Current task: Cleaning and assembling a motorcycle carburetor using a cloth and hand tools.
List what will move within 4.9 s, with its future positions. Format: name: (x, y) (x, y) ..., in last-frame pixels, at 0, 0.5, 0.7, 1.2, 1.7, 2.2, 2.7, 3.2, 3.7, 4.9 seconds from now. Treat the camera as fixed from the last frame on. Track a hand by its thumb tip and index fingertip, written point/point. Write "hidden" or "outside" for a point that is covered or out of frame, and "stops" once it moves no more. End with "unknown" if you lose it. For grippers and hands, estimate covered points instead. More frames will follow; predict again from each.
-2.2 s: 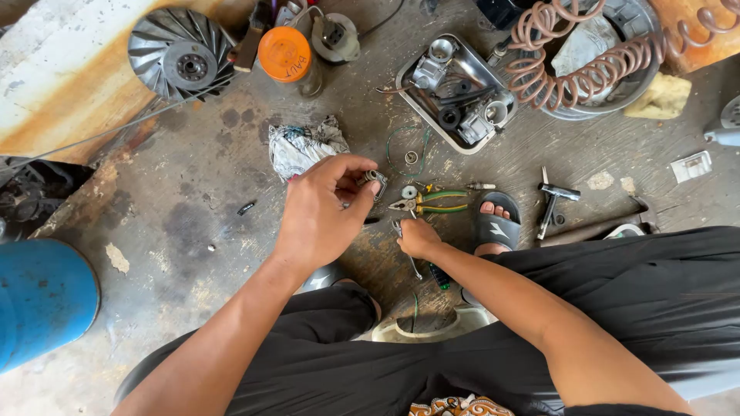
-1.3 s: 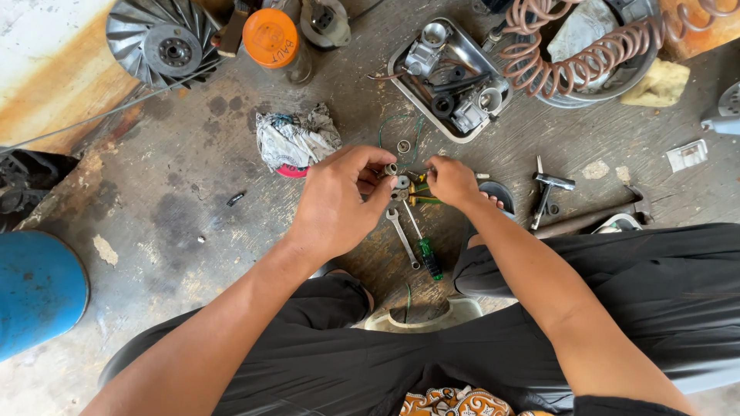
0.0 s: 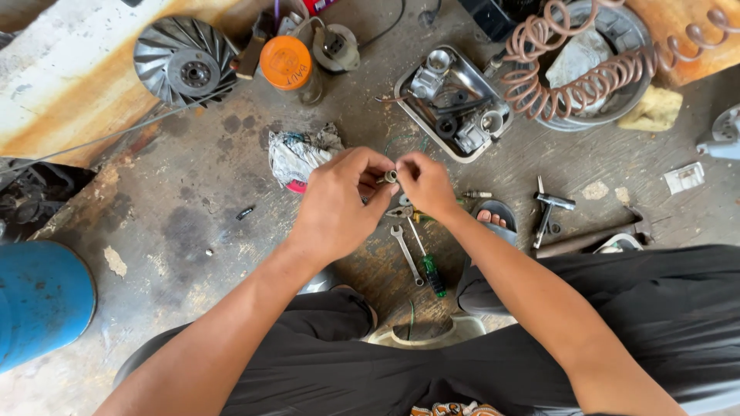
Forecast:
small cylindrical metal carburetor fitting: (391, 177) (371, 152) (390, 161) (401, 169) (428, 175) (416, 194) (403, 200) (419, 197) (430, 202) (439, 207)
screwdriver with green and black handle: (427, 260) (427, 260) (427, 260) (427, 260) (427, 260) (427, 269) (471, 248) (642, 170) (639, 183) (517, 200)
left hand: (387, 189)/(387, 170) (373, 169)/(366, 145) (388, 181)/(386, 151) (398, 184)/(400, 159) (424, 186)/(431, 165) (410, 206)/(419, 186) (401, 211)/(406, 194) (417, 215)/(426, 185) (419, 211)/(438, 190) (442, 217)/(448, 183)
right hand: (399, 168)/(396, 165) outside outside (565, 98)/(553, 85) (544, 117)/(536, 109) (409, 241)/(419, 242) (412, 202)/(413, 205) (493, 192)/(478, 179) (506, 211)/(485, 177) (467, 216)/(456, 211)

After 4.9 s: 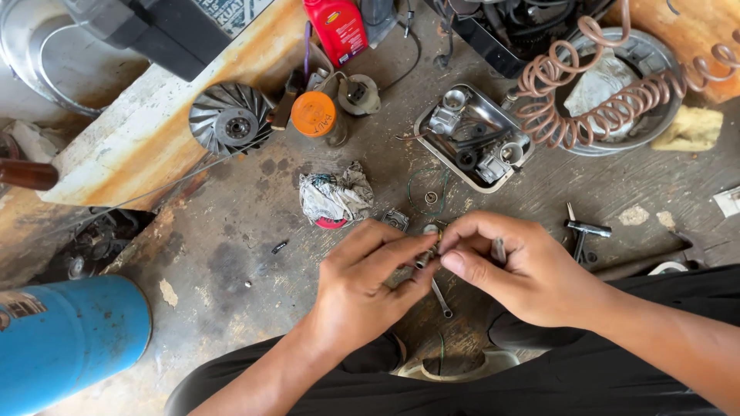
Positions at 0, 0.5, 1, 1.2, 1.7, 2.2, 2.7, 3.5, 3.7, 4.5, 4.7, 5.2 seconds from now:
small cylindrical metal carburetor fitting: (424, 258) (425, 264) (398, 242) (402, 251) (413, 264) (418, 264) (428, 268) (399, 257) (401, 269) (412, 287) (413, 287) (418, 266)
screwdriver with green and black handle: (499, 251) (479, 291) (469, 234) (461, 261) (591, 240) (588, 248) (575, 263) (441, 271) (442, 287) (461, 301) (460, 302) (620, 268)
left hand: (430, 266)/(431, 236) (430, 269)/(423, 243) (400, 261)/(407, 234) (402, 267)/(413, 241) (419, 278)/(426, 254) (400, 271)/(420, 257) (413, 266)/(425, 259) (401, 267)/(406, 245) (398, 272)/(412, 259) (407, 286)/(420, 282) (410, 286)/(422, 282) (417, 273)/(430, 252)
right hand: (453, 265)/(445, 260) (447, 252)/(442, 262) (476, 250)/(460, 229) (467, 276)/(435, 229) (464, 270)/(424, 230) (461, 267)/(435, 232) (455, 278)/(437, 262) (449, 287)/(423, 275) (454, 303)/(421, 287) (472, 318)/(433, 295) (469, 319)/(431, 294) (470, 278)/(468, 264)

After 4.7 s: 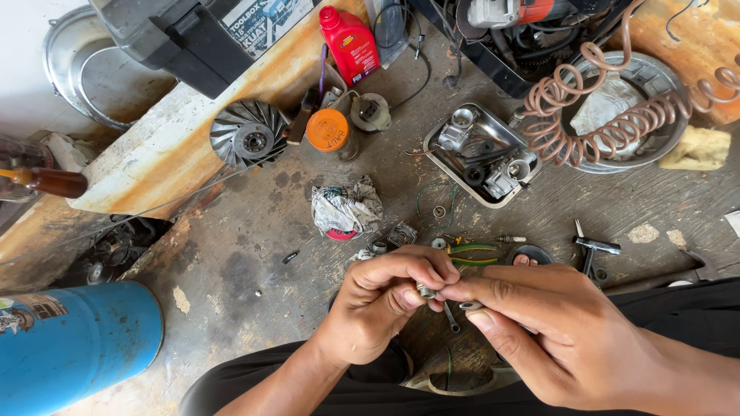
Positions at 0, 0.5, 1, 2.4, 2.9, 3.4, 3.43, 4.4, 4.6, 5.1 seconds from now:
small cylindrical metal carburetor fitting: (425, 290) (430, 271) (434, 262) (439, 269) (423, 265) (429, 280) (429, 280) (431, 274) (427, 272) (432, 279)
screwdriver with green and black handle: (471, 305) (623, 273) (611, 255) (520, 258) (536, 269) (536, 280) (536, 280) (536, 277) (532, 270) (530, 274)
left hand: (423, 289)/(435, 285) (429, 278)/(442, 258) (431, 270)/(438, 260) (429, 272)/(439, 262) (413, 268)/(430, 255) (422, 284)/(438, 269) (422, 284)/(438, 269) (427, 290)/(440, 259) (436, 289)/(449, 267) (441, 294)/(442, 277)
right hand: (478, 319)/(443, 295) (480, 282)/(478, 269) (490, 289)/(460, 256) (466, 273)/(460, 270) (479, 268)/(476, 264) (474, 282)/(473, 277) (474, 283)/(472, 278) (475, 279)/(474, 276) (476, 270)/(472, 272) (473, 269)/(472, 270)

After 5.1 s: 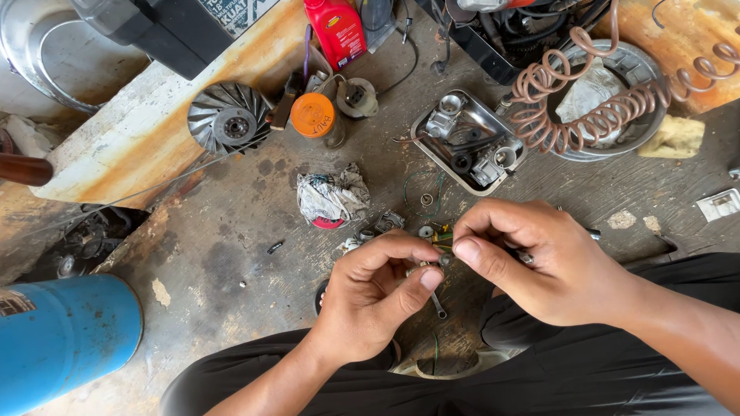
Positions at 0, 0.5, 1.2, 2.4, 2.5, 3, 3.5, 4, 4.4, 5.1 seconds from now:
small cylindrical metal carburetor fitting: (424, 265) (421, 264) (415, 258) (418, 256) (420, 256) (419, 251) (414, 240) (430, 244) (422, 234) (432, 259)
screwdriver with green and black handle: (524, 257) (519, 262) (526, 246) (500, 241) (506, 247) (511, 249) hidden (552, 210) (560, 252) (502, 266)
tiny black rubber seal: hidden hidden (446, 243) (440, 236) (443, 243) (439, 252) (445, 227) hidden hidden hidden
left hand: (433, 280)/(435, 262) (432, 279)/(431, 263) (431, 273)/(416, 248) (424, 263)/(418, 241) (423, 263)/(416, 241) (423, 261)/(417, 239) (422, 251)/(415, 230) (438, 260)/(437, 221) (421, 243)/(427, 225) (418, 252)/(435, 247)
right hand: (466, 253)/(465, 255) (459, 259)/(462, 258) (473, 251)/(471, 241) (460, 236)/(445, 233) (458, 244)/(447, 240) (456, 249)/(443, 248) (458, 237)/(447, 224) (484, 209)/(486, 209) (499, 158)/(486, 167) (445, 276)/(433, 247)

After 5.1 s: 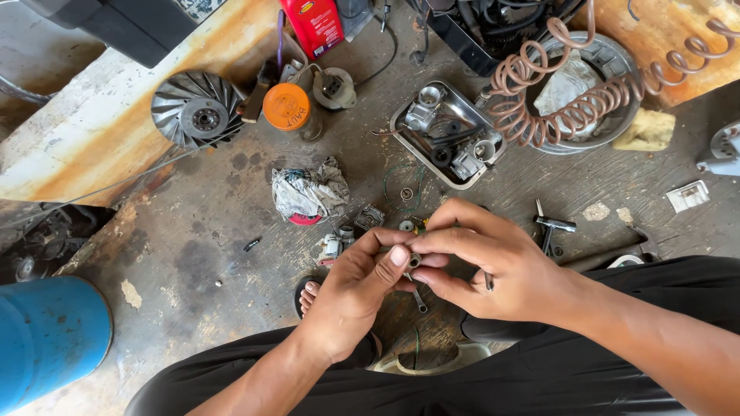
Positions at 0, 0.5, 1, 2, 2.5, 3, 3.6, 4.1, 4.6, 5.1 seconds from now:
small cylindrical metal carburetor fitting: (413, 259) (414, 252) (326, 184) (309, 215) (309, 209) hidden hidden hidden (380, 243) (384, 254)
screwdriver with green and black handle: (489, 281) (488, 270) (411, 280) (443, 308) stops
stained white cloth: (310, 191) (310, 191) (310, 191) (278, 190) (229, 201) hidden hidden hidden hidden hidden
left hand: (398, 252)/(416, 246) (399, 259)/(418, 241) (323, 195)/(323, 176) (311, 226)/(307, 209) (310, 222)/(309, 203) (387, 266)/(397, 260) (390, 256)/(400, 249) (390, 247)/(395, 229) (372, 250)/(382, 230) (384, 269)/(380, 242)
right hand: (427, 276)/(414, 247) (425, 267)/(416, 241) (417, 236)/(413, 248) (341, 201)/(346, 178) (379, 115)/(367, 125) (404, 275)/(414, 264) (414, 270)/(422, 262) (433, 202)/(401, 181) (485, 201)/(449, 151) (427, 274)/(412, 224)

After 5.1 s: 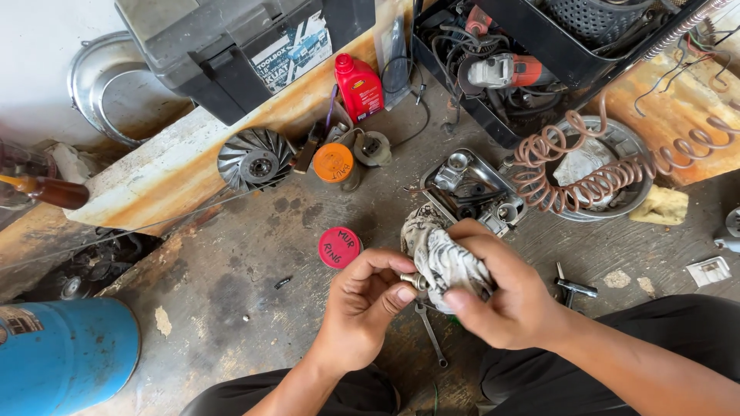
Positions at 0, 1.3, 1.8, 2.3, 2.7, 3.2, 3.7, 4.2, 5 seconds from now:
small cylindrical metal carburetor fitting: (412, 280) (424, 283) (415, 273) (402, 260) hidden hidden hidden (417, 281) (408, 276)
stained white cloth: (445, 261) (438, 272) (442, 276) (444, 263) (428, 251) (429, 285) (426, 288) (442, 294) (460, 286)
left hand: (411, 293)/(409, 269) (420, 289)/(423, 276) (421, 283)/(416, 261) (406, 268)/(404, 246) (410, 276)/(400, 252) (416, 288)/(408, 287) (407, 282)/(404, 284) (406, 278)/(409, 269) (406, 291)/(400, 266)
right hand: (449, 297)/(438, 255) (446, 286)/(429, 252) (434, 266)/(419, 244) (437, 244)/(435, 245) (437, 278)/(430, 266) (430, 296)/(449, 288) (429, 293)/(428, 259) (446, 249)/(425, 250) (465, 289)/(444, 252)

